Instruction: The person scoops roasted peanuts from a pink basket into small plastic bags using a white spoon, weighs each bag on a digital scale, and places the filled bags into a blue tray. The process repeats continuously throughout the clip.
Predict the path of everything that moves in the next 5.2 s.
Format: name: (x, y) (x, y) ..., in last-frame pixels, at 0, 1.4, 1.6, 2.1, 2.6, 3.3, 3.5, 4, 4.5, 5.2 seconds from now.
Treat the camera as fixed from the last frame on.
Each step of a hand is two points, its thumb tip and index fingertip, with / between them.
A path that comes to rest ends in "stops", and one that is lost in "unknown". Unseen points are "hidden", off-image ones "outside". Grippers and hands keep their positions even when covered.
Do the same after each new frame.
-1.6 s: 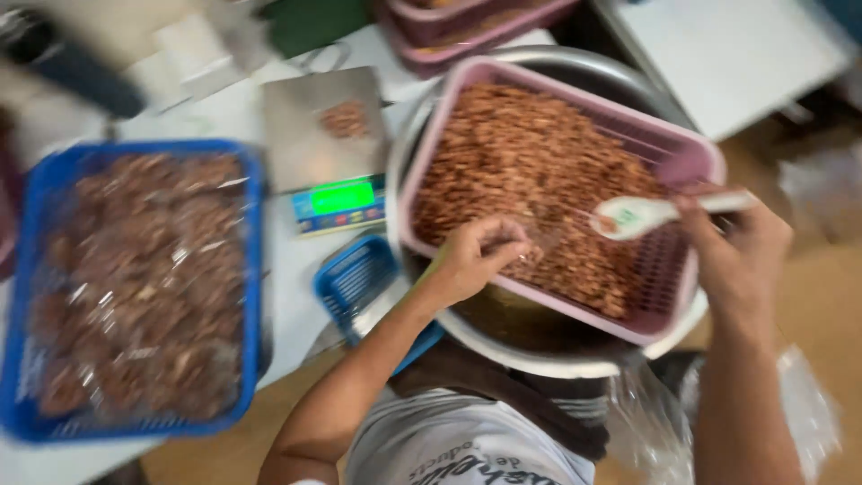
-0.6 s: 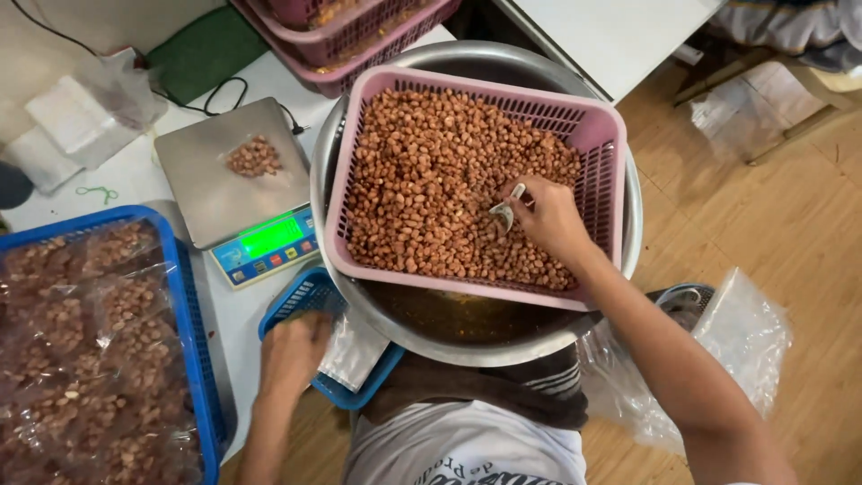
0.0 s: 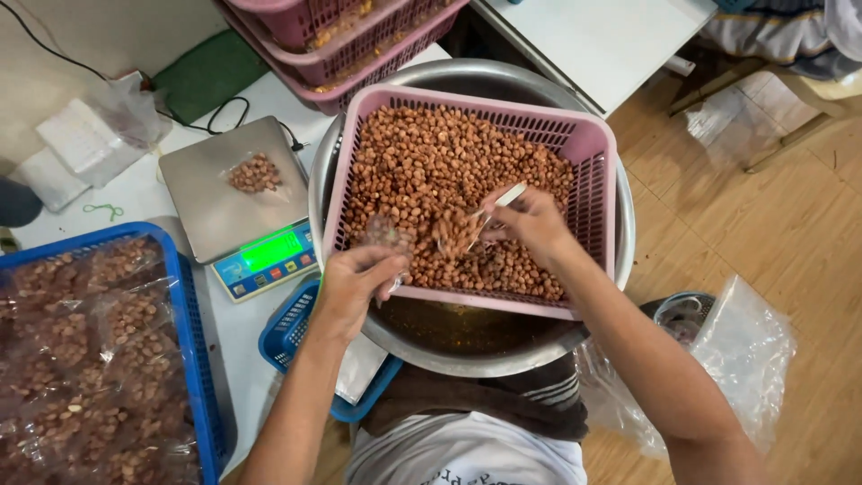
white plastic spoon: (482, 216) (508, 219) (496, 232) (526, 202) (530, 195) (536, 205) (531, 232) (531, 213) (510, 221) (510, 193)
small clear peanut bag: (255, 174) (255, 174) (255, 174) (350, 208) (469, 251) (255, 312) (94, 415) hidden hidden hidden
small clear peanut bag: (382, 249) (214, 189) (197, 188) stops
small clear peanut bag: hidden hidden hidden hidden hidden hidden hidden (343, 350) (365, 279) (475, 234)
left hand: (403, 261)/(402, 254) (224, 188)/(226, 182) (257, 199)/(251, 189) (370, 220)/(339, 177) (466, 279)/(466, 227) (266, 317)/(260, 305) (148, 366)/(108, 375) (337, 339)/(329, 339) (371, 290)/(376, 285) (483, 250)/(476, 217)
right hand: (485, 208)/(486, 202) (512, 217)/(510, 212) (498, 227)/(494, 219) (532, 197)/(531, 188) (549, 181)/(553, 172) (549, 190)/(561, 182) (544, 217)/(546, 211) (541, 222)/(542, 219) (497, 228)/(498, 220) (518, 189)/(512, 184)

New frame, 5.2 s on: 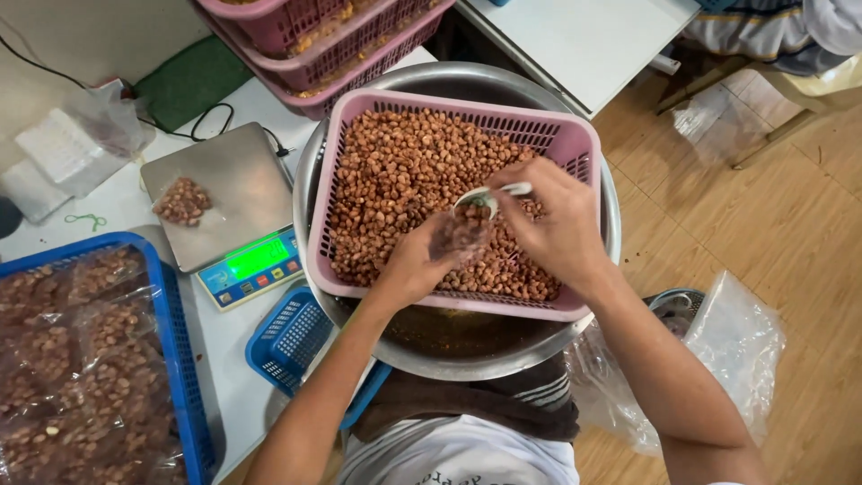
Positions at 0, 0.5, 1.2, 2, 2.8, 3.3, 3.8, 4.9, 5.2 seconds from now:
white plastic spoon: (490, 195) (529, 176) (488, 218) (426, 253) (443, 275) (505, 218) (506, 200) (477, 195) (509, 179)
small clear peanut bag: (183, 202) (183, 202) (184, 196) (423, 271) (428, 292) (78, 386) hidden hidden hidden
small clear peanut bag: (461, 236) (454, 252) (243, 179) stops
small clear peanut bag: hidden hidden hidden hidden hidden hidden (330, 358) (454, 233) (462, 236)
left hand: (467, 252)/(461, 219) (443, 241)/(444, 238) (185, 211)/(182, 209) (439, 290)/(428, 224) (439, 318)/(420, 256) (82, 401)/(85, 386) (329, 347)/(314, 340) (457, 250)/(453, 226) (467, 253)/(468, 214)
right hand: (498, 190)/(492, 186) (540, 159)/(544, 153) (495, 209)/(491, 204) (432, 282)/(426, 266) (439, 296)/(438, 286) (491, 233)/(485, 213) (514, 187)/(515, 187) (478, 194)/(473, 189) (520, 168)/(517, 163)

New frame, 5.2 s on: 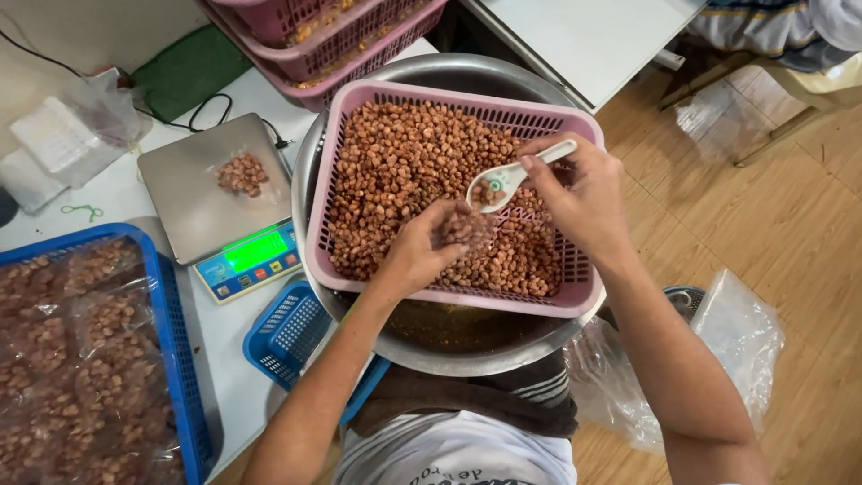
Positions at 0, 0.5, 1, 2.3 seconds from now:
white plastic spoon: (513, 175) (529, 174) (483, 226) (503, 197)
small clear peanut bag: (242, 174) (242, 174) (242, 174) (439, 251)
small clear peanut bag: (465, 233) (373, 203) (180, 194) (161, 211)
left hand: (470, 250)/(471, 211) (382, 203)/(381, 197) (240, 200)/(232, 193) (440, 279)/(433, 225)
right hand: (525, 164)/(522, 159) (544, 154)/(543, 152) (487, 212)/(484, 206) (515, 175)/(515, 170)

